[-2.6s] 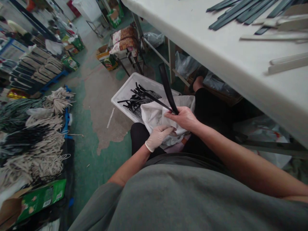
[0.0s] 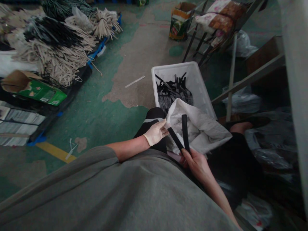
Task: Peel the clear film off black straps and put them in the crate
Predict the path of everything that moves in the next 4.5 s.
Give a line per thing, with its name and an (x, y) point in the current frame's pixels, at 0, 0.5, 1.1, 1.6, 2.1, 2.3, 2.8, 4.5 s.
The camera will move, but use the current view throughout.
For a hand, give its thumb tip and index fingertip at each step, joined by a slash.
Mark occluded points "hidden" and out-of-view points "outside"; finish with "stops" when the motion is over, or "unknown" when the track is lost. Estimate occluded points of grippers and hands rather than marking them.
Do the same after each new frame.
black strap: (178, 142) (175, 139) (175, 136) (177, 138) (185, 145) (183, 137) (178, 133) (202, 158)
black strap: (186, 135) (179, 129) (183, 123) (183, 126) (203, 137) (190, 127) (188, 146) outside
clear film sleeve: (155, 121) (153, 119) (152, 114) (157, 118) (156, 117) (164, 122) (166, 125) (192, 160)
left hand: (166, 119)/(166, 123) (164, 122)/(164, 124) (168, 125)/(171, 128) (171, 125)/(174, 128) (170, 123)/(174, 126) (178, 130)/(183, 133) (182, 138)/(189, 143) (193, 140)/(189, 147)
right hand: (182, 149)/(181, 157) (180, 144)/(180, 153) (182, 142)/(185, 150) (183, 143)/(187, 153) (192, 150)/(194, 157) (188, 143)/(189, 143) (191, 145)/(185, 141) (268, 152)/(253, 146)

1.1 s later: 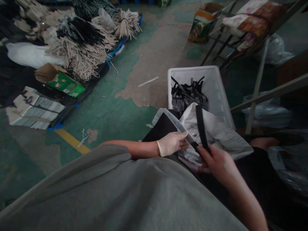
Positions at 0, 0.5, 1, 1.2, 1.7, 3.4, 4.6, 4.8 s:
black strap: (193, 142) (195, 145) (203, 153) (200, 145) (196, 139) (221, 170) hidden hidden
black strap: (202, 130) (202, 133) (224, 148) (209, 135) (206, 155) outside outside (301, 196)
clear film sleeve: (169, 116) (174, 121) (173, 120) (181, 126) (183, 129) (209, 171) hidden hidden
left hand: (185, 129)/(188, 133) (189, 130)/(191, 134) (188, 128)/(191, 132) (196, 136)/(201, 140) (199, 146)/(206, 151) (210, 150)/(204, 156) (205, 144)/(202, 140) (207, 140)/(205, 139)
right hand: (200, 150)/(202, 158) (201, 151)/(204, 162) (211, 160)/(211, 167) (206, 152)/(206, 151) (210, 155)/(204, 149) outside/(288, 167) unknown

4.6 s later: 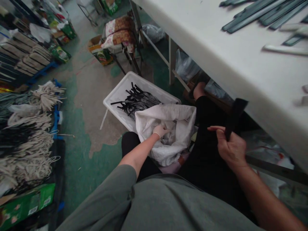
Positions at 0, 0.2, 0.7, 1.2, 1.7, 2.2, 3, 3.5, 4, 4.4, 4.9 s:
black strap: (225, 123) (227, 124) (170, 125) (149, 126) (164, 107) (154, 124) (153, 164) (148, 166) (149, 165) (148, 164) (138, 161)
clear film sleeve: hidden hidden (160, 148) (152, 146) (167, 146) (139, 160) (117, 162) (121, 157) (121, 157) (121, 160) (116, 159)
left hand: (170, 132)/(166, 131) (168, 129)/(165, 130) (162, 147)/(162, 143) (160, 156)/(159, 143) (169, 169)/(171, 161) (137, 152)/(140, 154) (127, 150)/(131, 152) (128, 150)/(133, 151) (131, 150)/(134, 153) (134, 154)/(137, 155) (132, 158)/(139, 155)

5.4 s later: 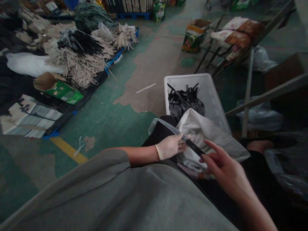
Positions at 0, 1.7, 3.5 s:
black strap: (193, 147) (200, 173) (236, 129)
clear film sleeve: (166, 124) (195, 168) (229, 123)
left hand: (182, 134)/(190, 138) (160, 111)/(164, 112) unknown

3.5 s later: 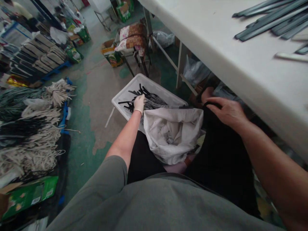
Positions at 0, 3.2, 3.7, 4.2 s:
white woven sack: (173, 134) (174, 134) (172, 120) (177, 128)

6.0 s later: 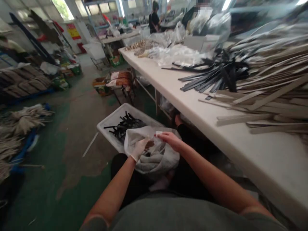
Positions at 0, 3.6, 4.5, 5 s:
bundle of black straps: (226, 72) outside (161, 151) (162, 154)
clear film sleeve: (155, 136) (156, 166) (164, 174) (148, 155)
left hand: (150, 138)/(151, 144) (153, 165)/(158, 166) (173, 179)/(175, 178) (152, 160)/(155, 159)
right hand: (156, 136)/(154, 137) (240, 112)/(232, 115) (157, 160)/(158, 165) (158, 164)/(158, 163)

